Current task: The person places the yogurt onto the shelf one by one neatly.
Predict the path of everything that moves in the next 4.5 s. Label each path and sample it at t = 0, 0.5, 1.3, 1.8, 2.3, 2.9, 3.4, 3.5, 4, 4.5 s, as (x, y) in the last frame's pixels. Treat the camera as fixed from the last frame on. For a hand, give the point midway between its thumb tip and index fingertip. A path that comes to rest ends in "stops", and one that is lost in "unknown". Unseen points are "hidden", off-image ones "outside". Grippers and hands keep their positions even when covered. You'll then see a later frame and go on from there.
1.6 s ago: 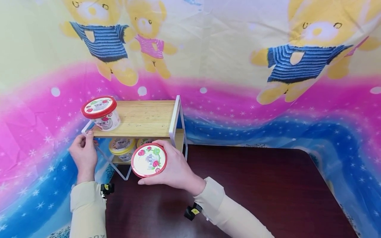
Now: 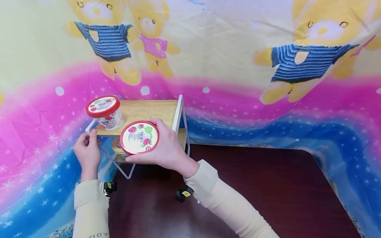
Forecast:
red-lidded strawberry yogurt cup: (141, 139) (140, 131) (142, 115) (143, 108) (143, 108) (146, 109) stops
right hand: (138, 137) (138, 129) (141, 110) (143, 103) (142, 102) (146, 103) (146, 104) (145, 104) (146, 102) (153, 96)

